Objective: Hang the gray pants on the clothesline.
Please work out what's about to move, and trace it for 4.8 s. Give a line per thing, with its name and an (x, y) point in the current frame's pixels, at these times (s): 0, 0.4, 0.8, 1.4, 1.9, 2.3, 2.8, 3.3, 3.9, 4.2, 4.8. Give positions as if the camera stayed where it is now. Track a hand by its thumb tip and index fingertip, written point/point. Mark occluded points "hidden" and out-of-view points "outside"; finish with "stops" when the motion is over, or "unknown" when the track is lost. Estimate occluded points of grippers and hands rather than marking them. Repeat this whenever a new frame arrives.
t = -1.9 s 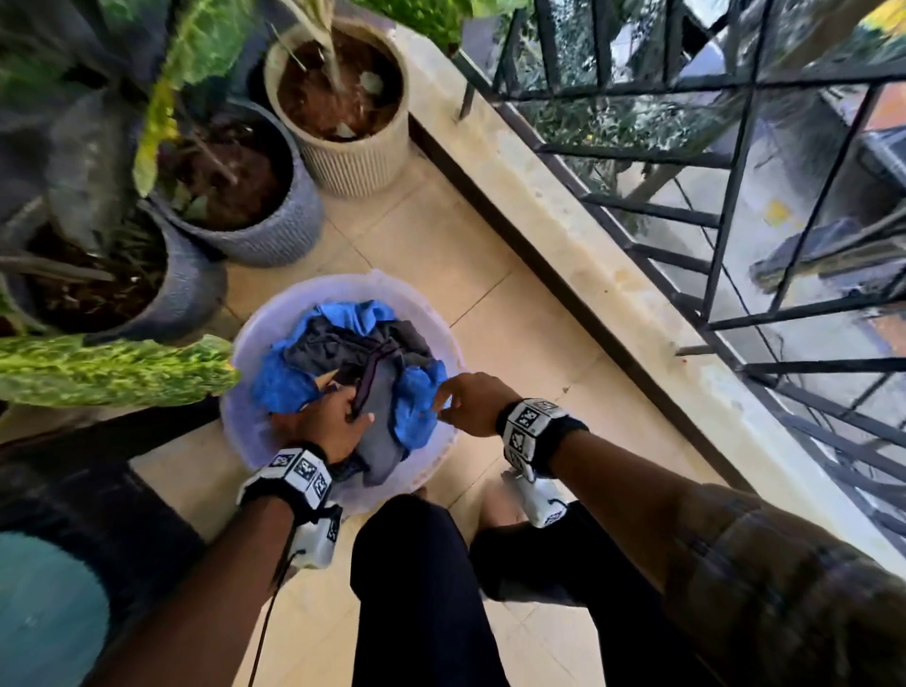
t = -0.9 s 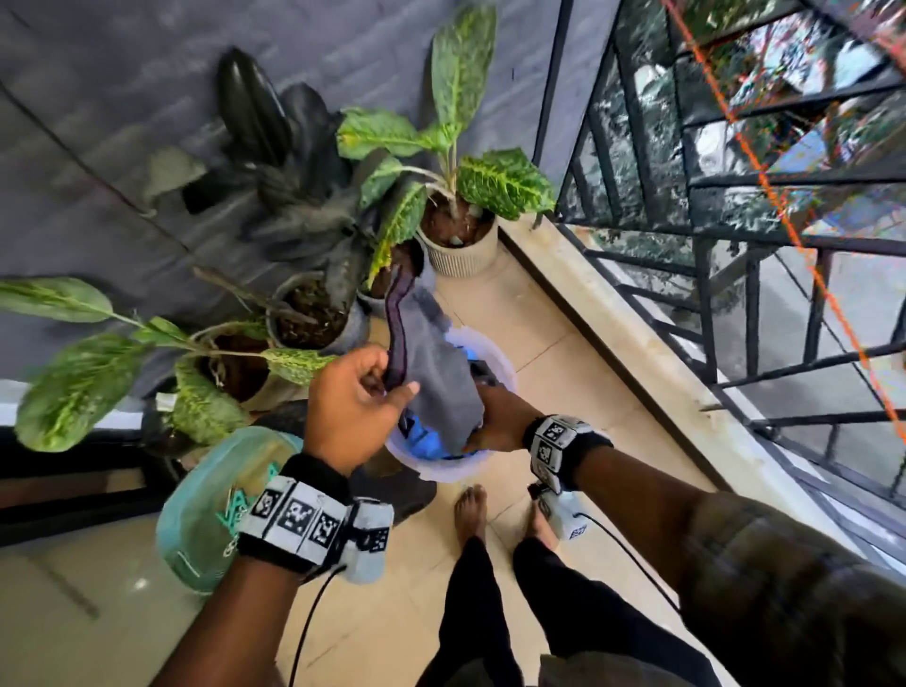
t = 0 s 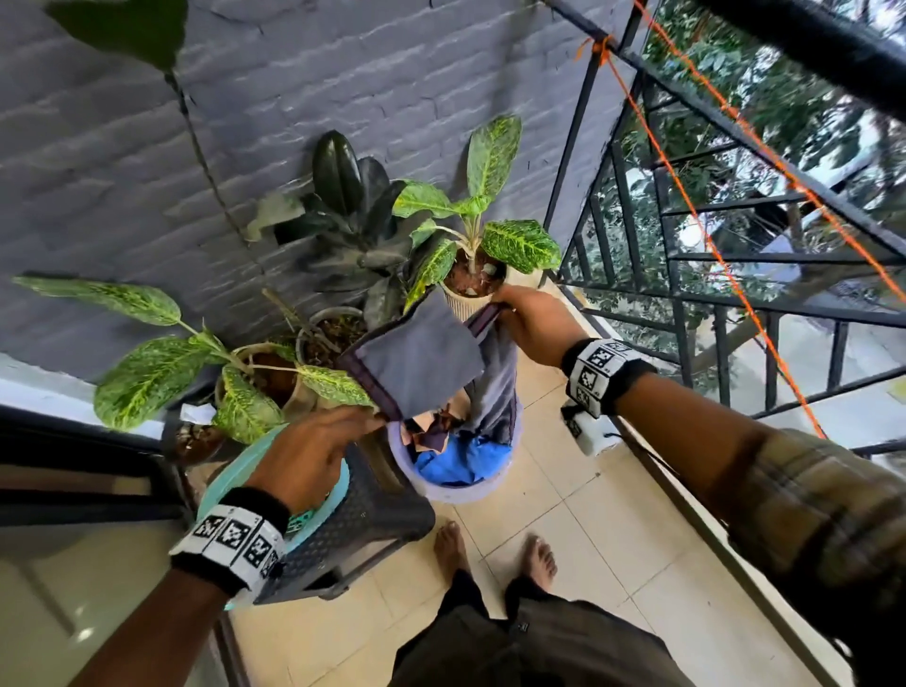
gray pants: (432, 365) (442, 405) (455, 414) (438, 376) (436, 346) (446, 379) (448, 404) (440, 387) (509, 404) (473, 398) (468, 427)
left hand: (324, 452)/(378, 427) (409, 402)/(421, 378) (462, 391)/(459, 381) (413, 305)/(441, 291) (391, 403)/(364, 346) (421, 340)/(408, 345) (428, 291)/(427, 303) (381, 282)/(383, 299) (478, 440)/(467, 411) (495, 426)/(484, 414) (455, 324)/(419, 370)
right hand: (506, 314)/(492, 307) (473, 375)/(454, 365) (471, 378)/(464, 371) (483, 378)/(481, 371) (465, 265)/(448, 259) (434, 312)/(422, 311) (457, 348)/(463, 308) (509, 382)/(514, 378) (497, 325)/(505, 334) (483, 320)/(501, 328) (481, 375)/(488, 326)

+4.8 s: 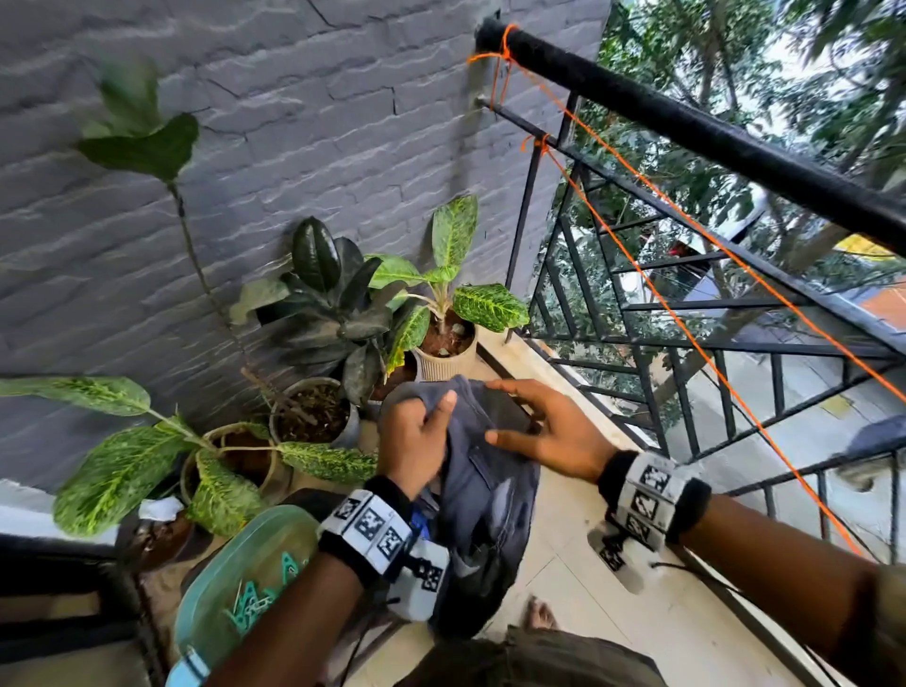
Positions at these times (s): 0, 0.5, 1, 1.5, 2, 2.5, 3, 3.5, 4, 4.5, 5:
gray pants: (478, 489) (479, 475) (474, 455) (491, 466) (489, 422) (482, 406) (492, 445) (497, 455) (492, 437) (523, 384) (564, 120)
left hand: (454, 390)/(425, 438) (440, 383)/(440, 415) (431, 459)/(396, 488) (476, 426)/(451, 388) (499, 362)/(442, 381) (468, 311)/(402, 358) (415, 425)/(401, 385) (452, 391)/(416, 407) (470, 325)/(467, 326) (347, 252)/(340, 252) outside
right hand: (485, 437)/(484, 389) (510, 441)/(513, 432) (474, 378)/(473, 382) (468, 391)/(458, 386) (555, 450)/(557, 394) (612, 414)/(587, 378) (654, 388)/(618, 374) (638, 382)/(635, 378) (572, 462)/(560, 429) (643, 242)/(631, 241) outside

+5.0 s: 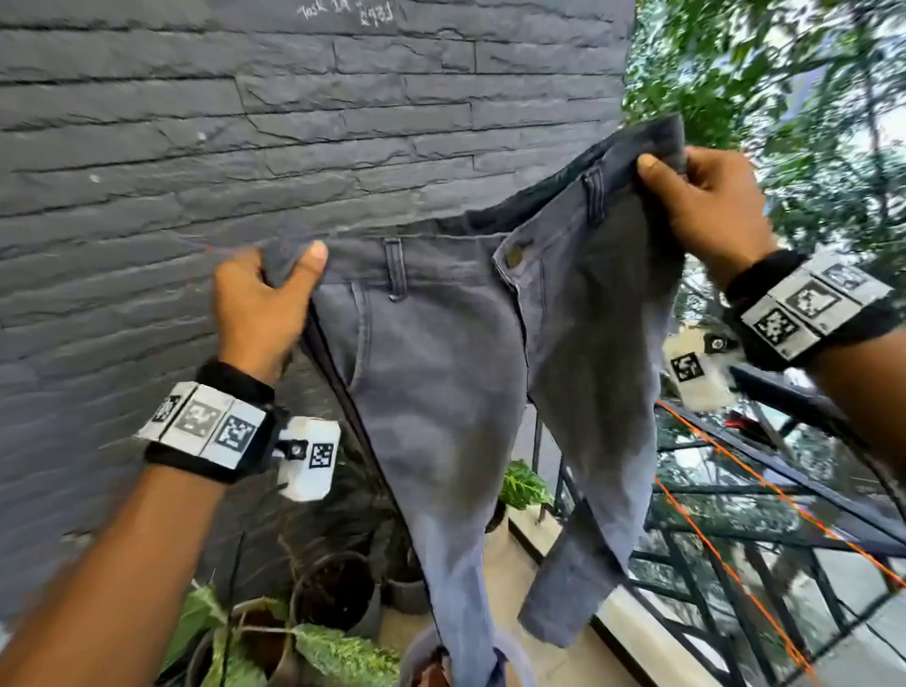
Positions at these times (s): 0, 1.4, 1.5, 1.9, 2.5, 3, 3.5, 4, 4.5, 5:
gray pants: (503, 375) (620, 449) (633, 439) (728, 428) (786, 501) (676, 580) (608, 476) outside outside outside
left hand: (318, 243)/(311, 250) (590, 556)/(564, 484) (607, 559)/(591, 497) (661, 542)/(664, 513) (644, 678)/(646, 658) (555, 479)/(563, 472) (669, 324)/(680, 314) outside outside outside
right hand: (641, 152)/(650, 202) (708, 302)/(710, 281) (747, 283)/(748, 259) (872, 233)/(888, 222) outside (849, 573)/(860, 527) (656, 535)/(681, 516) (899, 433)/outside outside outside

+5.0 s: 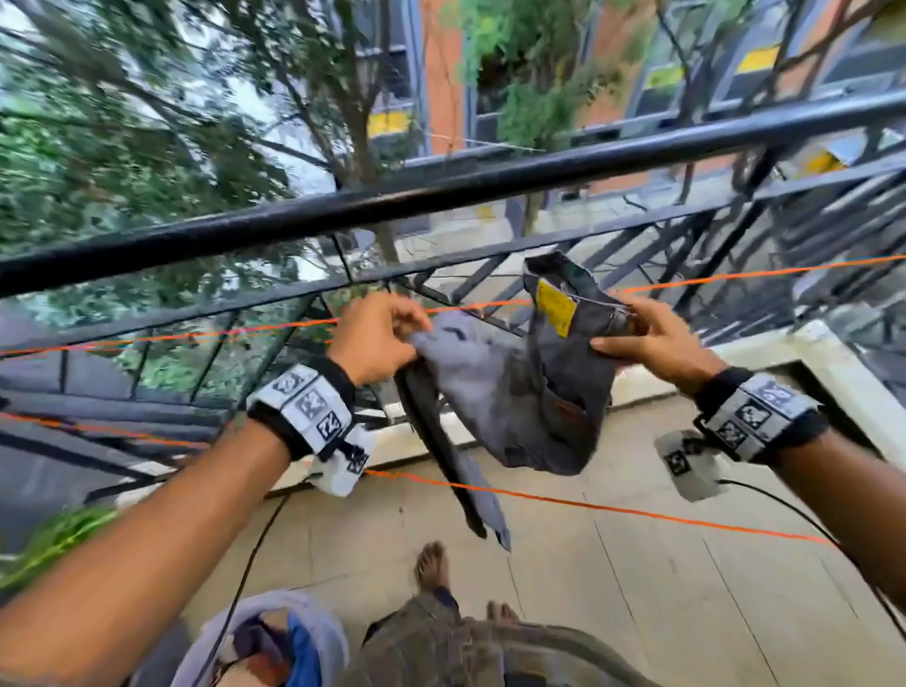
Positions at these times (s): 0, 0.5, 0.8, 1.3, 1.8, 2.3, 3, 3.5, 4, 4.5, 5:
gray pants: (510, 397) (557, 358) (511, 338) (531, 313) (530, 328) (551, 312) (608, 168) (589, 260) (575, 340) (571, 364) (577, 361)
left hand: (412, 349)/(433, 337) (448, 391)/(450, 380) (523, 326)/(504, 307) (544, 293)/(531, 304) (566, 314)/(540, 277) (536, 289)/(537, 282) outside (513, 147)/(506, 136) (517, 305)/(532, 293) (448, 403)/(450, 387) (476, 379)/(472, 373)
right hand: (589, 344)/(584, 310) (630, 245)/(636, 214) (514, 296)/(541, 285) (537, 278)/(536, 276) (556, 283)/(556, 291) (582, 264)/(581, 272) outside (747, 126)/(741, 132) (664, 328)/(659, 310) (703, 350)/(717, 343) (681, 343)/(705, 330)

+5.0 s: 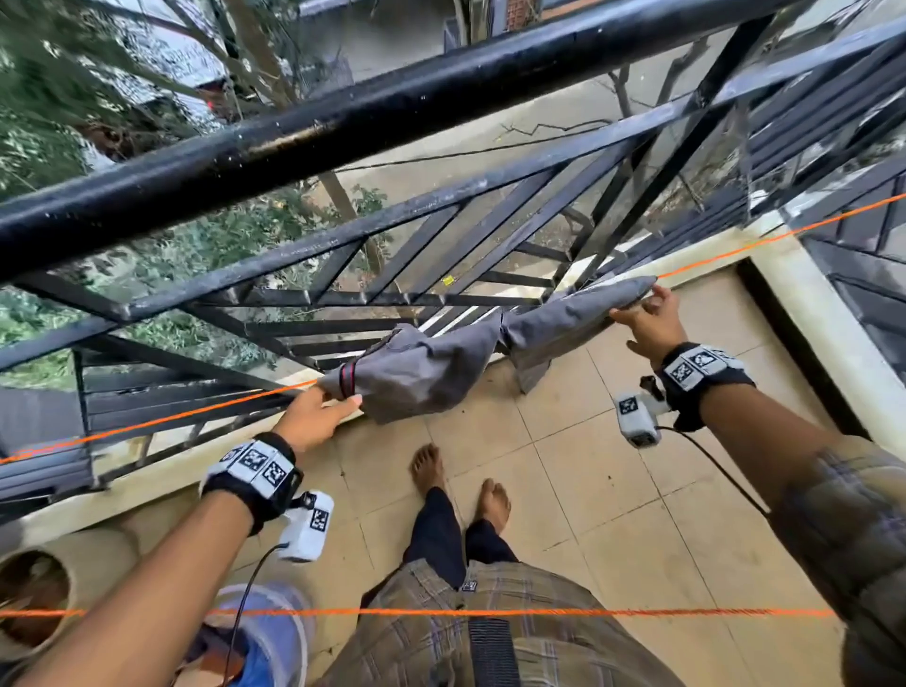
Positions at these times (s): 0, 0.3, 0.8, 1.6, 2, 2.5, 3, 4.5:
gray pants: (488, 351) (490, 372) (503, 381) (454, 349) (459, 360) (465, 366) (437, 344) (459, 342)
left hand: (359, 401)/(357, 389) (358, 421)/(366, 426) (293, 434)/(295, 399) (257, 383)/(253, 374) (287, 407)/(274, 394) (336, 415)/(332, 405) (297, 351)/(302, 351) (538, 384)/(512, 362)
right hand: (613, 314)/(643, 291) (636, 336)/(633, 333) (709, 297)/(702, 297) (528, 366)/(525, 364) (409, 408)/(413, 395) (425, 394)/(424, 362) (427, 279)/(451, 298) (638, 319)/(638, 299)

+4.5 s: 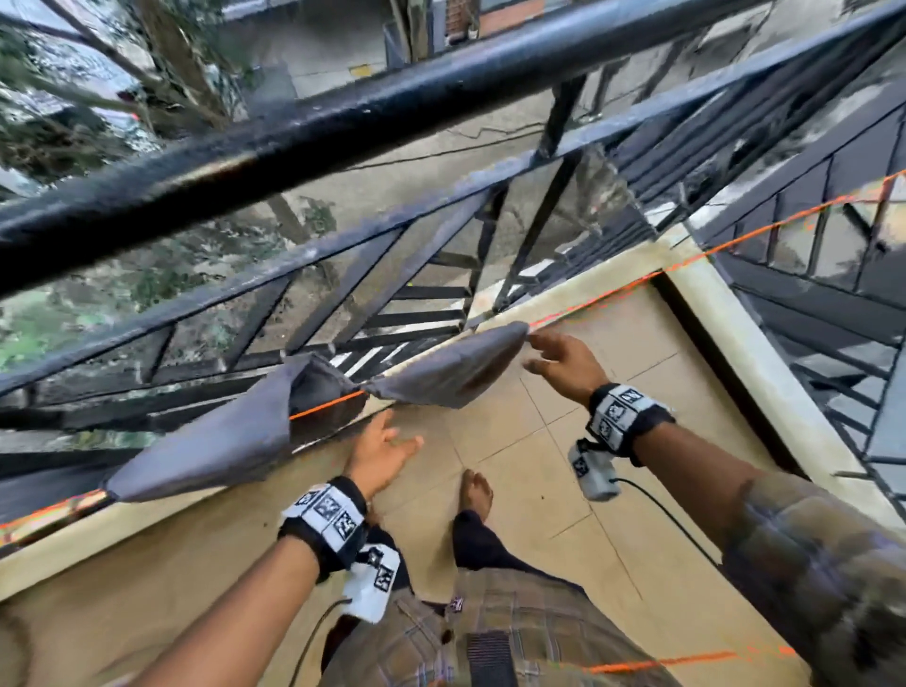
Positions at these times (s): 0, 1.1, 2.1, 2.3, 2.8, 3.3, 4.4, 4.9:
gray pants: (333, 404) (403, 399) (358, 412) (367, 427) (373, 431) (326, 429) (14, 521) outside
left hand: (419, 443)/(397, 418) (394, 385)/(385, 363) (278, 455)/(282, 461) (275, 472)/(279, 471) (316, 483)/(323, 441) (240, 474)/(250, 463) outside outside
right hand: (520, 365)/(522, 342) (530, 317)/(536, 318) (414, 405)/(417, 393) (420, 415)/(424, 397) (429, 425)/(428, 412) (352, 431)/(353, 421) (24, 517)/(30, 505) outside

